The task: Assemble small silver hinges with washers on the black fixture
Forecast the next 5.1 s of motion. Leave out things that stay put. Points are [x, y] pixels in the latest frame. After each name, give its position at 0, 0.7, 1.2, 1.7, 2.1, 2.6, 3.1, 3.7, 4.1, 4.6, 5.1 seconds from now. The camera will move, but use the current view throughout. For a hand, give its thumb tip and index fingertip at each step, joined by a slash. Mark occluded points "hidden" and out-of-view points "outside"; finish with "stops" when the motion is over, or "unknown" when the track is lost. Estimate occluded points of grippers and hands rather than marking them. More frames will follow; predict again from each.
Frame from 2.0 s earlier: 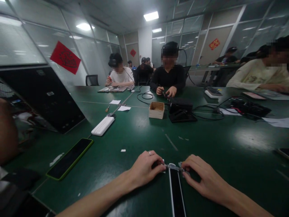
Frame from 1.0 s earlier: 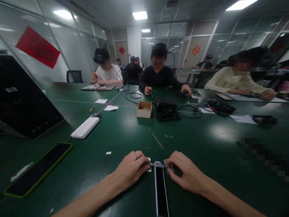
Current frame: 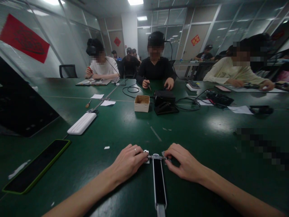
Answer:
left hand: [148, 157]/[149, 156] [148, 156]/[148, 156] [147, 162]/[147, 156] [147, 159]/[147, 158] [146, 159]/[148, 158] [146, 162]/[148, 160] [145, 162]/[147, 160] [144, 157]/[146, 157] [144, 157]/[145, 156] [143, 157]/[144, 157] [141, 154]/[143, 154]
right hand: [168, 160]/[164, 159] [168, 160]/[164, 159] [168, 160]/[165, 159] [168, 160]/[165, 158] [167, 160]/[164, 159] [167, 161]/[164, 160] [168, 157]/[169, 159] [246, 138]/[266, 138] [246, 138]/[262, 136] [219, 136]/[225, 129] [153, 173]/[153, 157]

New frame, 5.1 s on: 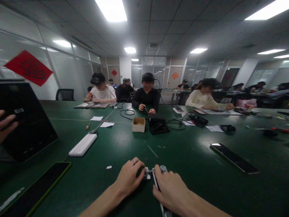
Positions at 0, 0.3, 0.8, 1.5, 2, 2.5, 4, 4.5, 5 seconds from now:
black fixture with white frame: [160, 193] [175, 165] [192, 142] [189, 134] [191, 134] [191, 135] [196, 139] [196, 139] hidden
small silver hinge: [148, 174] [161, 154] [182, 136] [184, 132] [186, 133] stops
right hand: [156, 185]/[154, 171] [171, 159]/[172, 158] [189, 138]/[193, 137] [189, 133]/[184, 131] stops

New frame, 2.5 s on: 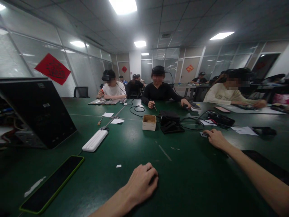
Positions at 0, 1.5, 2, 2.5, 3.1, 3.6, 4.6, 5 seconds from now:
black fixture with white frame: [211, 136] [220, 142] [220, 142] hidden hidden [221, 143] stops

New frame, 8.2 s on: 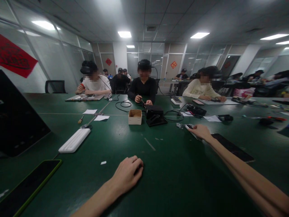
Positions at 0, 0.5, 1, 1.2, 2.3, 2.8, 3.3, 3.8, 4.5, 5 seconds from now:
black fixture with white frame: [193, 131] [195, 130] [196, 129] [197, 129] [195, 130] [195, 129] [196, 132] [190, 139] [151, 179] [148, 174]

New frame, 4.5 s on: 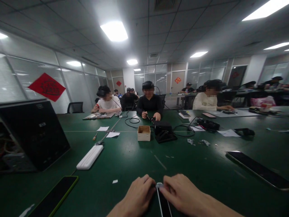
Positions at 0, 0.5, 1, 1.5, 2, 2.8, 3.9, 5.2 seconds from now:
black fixture with white frame: [164, 204] [162, 196] [165, 205] stops
small silver hinge: [191, 142] [191, 142] [191, 142] [191, 142] [190, 140] [177, 161] [176, 166] [176, 166]
right hand: [161, 187]/[167, 193] [168, 188]/[166, 192] [192, 141]/[195, 138] [197, 136]/[202, 138] [187, 141]/[188, 137] [178, 166]/[172, 157] [182, 153]/[174, 152] [204, 145]/[201, 144]

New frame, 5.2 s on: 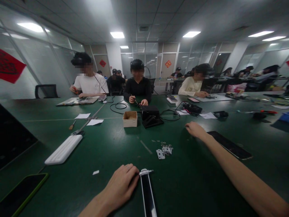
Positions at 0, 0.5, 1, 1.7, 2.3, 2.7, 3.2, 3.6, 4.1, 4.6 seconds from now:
black fixture with white frame: [148, 194] [148, 194] [148, 194] [148, 194] [148, 194] [148, 194] [148, 194] [148, 197] [148, 200] [148, 201]
right hand: [187, 128]/[184, 127] [189, 132]/[188, 133] [188, 132]/[188, 132] [188, 132]/[188, 132] [187, 131]/[189, 133] [187, 131]/[188, 132] [177, 132]/[176, 133] [155, 172]/[154, 171] [153, 174]/[152, 171] [155, 176]/[152, 170]

